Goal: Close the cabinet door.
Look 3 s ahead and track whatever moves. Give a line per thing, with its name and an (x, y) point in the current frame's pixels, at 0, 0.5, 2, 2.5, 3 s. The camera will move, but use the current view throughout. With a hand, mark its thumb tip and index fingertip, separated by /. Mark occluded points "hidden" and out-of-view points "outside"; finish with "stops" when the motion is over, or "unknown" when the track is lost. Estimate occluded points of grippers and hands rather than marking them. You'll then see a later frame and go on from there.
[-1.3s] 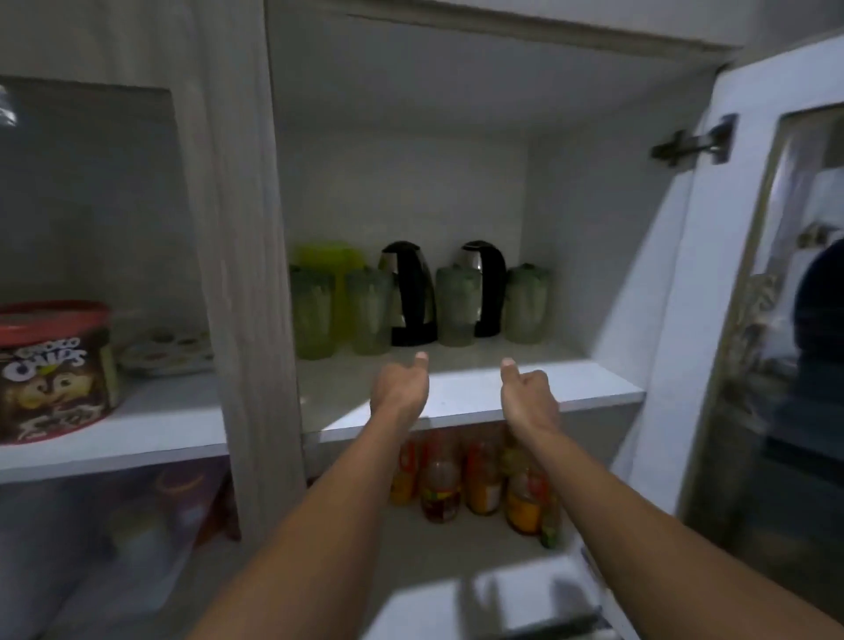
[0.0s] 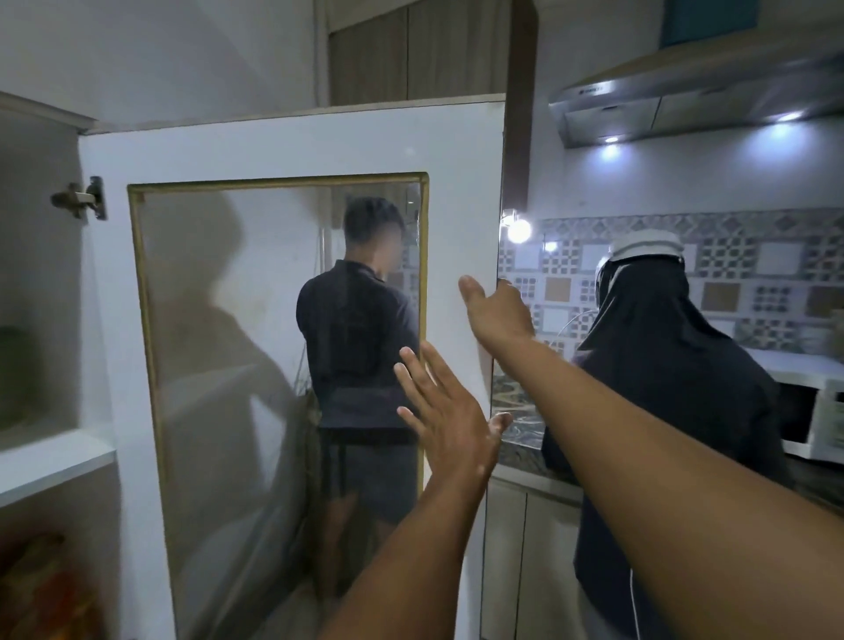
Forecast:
wood-framed glass cabinet door: (293, 402) (298, 418) outside outside outside
left hand: (512, 402)/(423, 345) (495, 416)/(406, 360) unknown

